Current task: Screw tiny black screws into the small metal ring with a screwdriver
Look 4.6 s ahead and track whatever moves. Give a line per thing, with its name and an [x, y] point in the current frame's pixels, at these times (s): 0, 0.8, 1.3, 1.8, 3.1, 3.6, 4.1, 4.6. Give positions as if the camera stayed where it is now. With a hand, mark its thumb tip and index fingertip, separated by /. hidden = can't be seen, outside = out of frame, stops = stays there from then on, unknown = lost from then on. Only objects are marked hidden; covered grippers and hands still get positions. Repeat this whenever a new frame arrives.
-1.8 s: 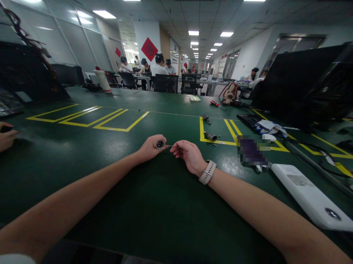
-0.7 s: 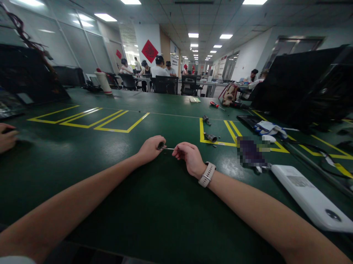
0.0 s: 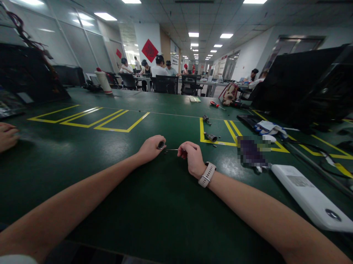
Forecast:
right hand: [182, 146]/[180, 152] [179, 149]/[176, 154] [184, 144]/[182, 150] [170, 152]/[166, 157] [177, 145]/[173, 150] [179, 145]/[177, 150] stops

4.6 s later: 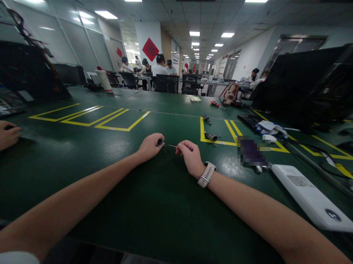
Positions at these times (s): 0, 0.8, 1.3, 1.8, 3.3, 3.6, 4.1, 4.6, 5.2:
small metal ring housing: [159, 142] [159, 141] [163, 140] [168, 143] [178, 155] [185, 158] [189, 163] [189, 166] [186, 163]
purple-handled screwdriver: [180, 147] [167, 168] hidden hidden [222, 172] [221, 178] [211, 182] [209, 185] [220, 181]
left hand: [164, 144]/[163, 143] [163, 143]/[161, 143] [168, 144]/[165, 143] [172, 146]/[169, 145] [189, 163]/[184, 156] [185, 163]/[190, 152] [191, 167]/[194, 157] [193, 166]/[195, 161] [190, 163]/[191, 156]
right hand: [179, 146]/[176, 151] [162, 168]/[155, 175] unknown

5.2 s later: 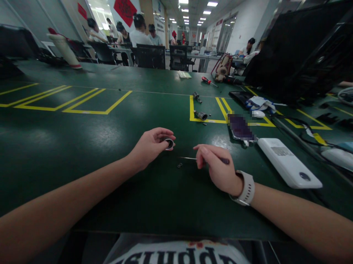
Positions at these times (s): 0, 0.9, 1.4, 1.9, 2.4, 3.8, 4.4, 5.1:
small metal ring housing: [169, 144] [171, 139] [174, 142] [171, 145] [170, 138] [176, 145] [174, 147] [153, 124]
purple-handled screwdriver: [204, 160] [201, 166] [195, 160] [193, 163] [205, 152] [197, 163] [196, 166] [193, 150]
left hand: [173, 144]/[174, 136] [174, 143]/[172, 132] [177, 146]/[176, 136] [177, 144]/[176, 139] [172, 142]/[171, 132] [179, 146]/[179, 139] [177, 146]/[180, 140] [156, 130]/[155, 119]
right hand: [199, 149]/[199, 167] [194, 157]/[200, 175] [190, 162]/[189, 168] [187, 165]/[186, 171] [204, 137]/[207, 155] [191, 165]/[189, 172] [189, 167]/[187, 173] [186, 157]/[186, 155]

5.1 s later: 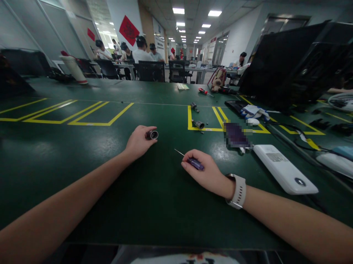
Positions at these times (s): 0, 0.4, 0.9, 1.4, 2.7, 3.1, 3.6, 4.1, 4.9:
small metal ring housing: [153, 135] [152, 133] [152, 136] [152, 138] [155, 142] [153, 139] stops
purple-handled screwdriver: [190, 159] [184, 142] [168, 141] [168, 141] [169, 142] [169, 141] [168, 141] [169, 141] [173, 141]
left hand: [156, 141]/[155, 130] [159, 138]/[152, 131] [160, 139]/[156, 139] [161, 139]/[156, 140] [160, 142]/[158, 144] [161, 141]/[157, 141] [162, 142]/[156, 142] [160, 140]/[156, 140] [159, 139]/[155, 139]
right hand: [184, 165]/[184, 164] [179, 141]/[178, 145] [164, 139]/[162, 144] [166, 138]/[166, 143] [170, 139]/[169, 144] [169, 138]/[168, 143] [171, 138]/[169, 142] [171, 138]/[170, 142] [174, 138]/[173, 144]

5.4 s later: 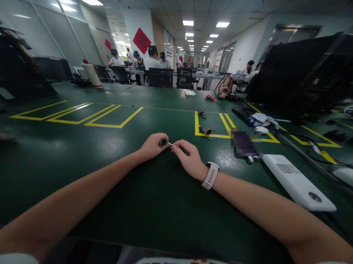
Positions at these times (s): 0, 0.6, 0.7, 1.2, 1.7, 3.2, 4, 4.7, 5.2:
right hand: [174, 146]/[172, 152] [173, 147]/[171, 153] [174, 146]/[172, 153] [179, 142]/[177, 147] [179, 143]/[177, 147] [184, 142]/[183, 147] [173, 146]/[170, 150] [179, 140]/[177, 145] [178, 142]/[176, 147]

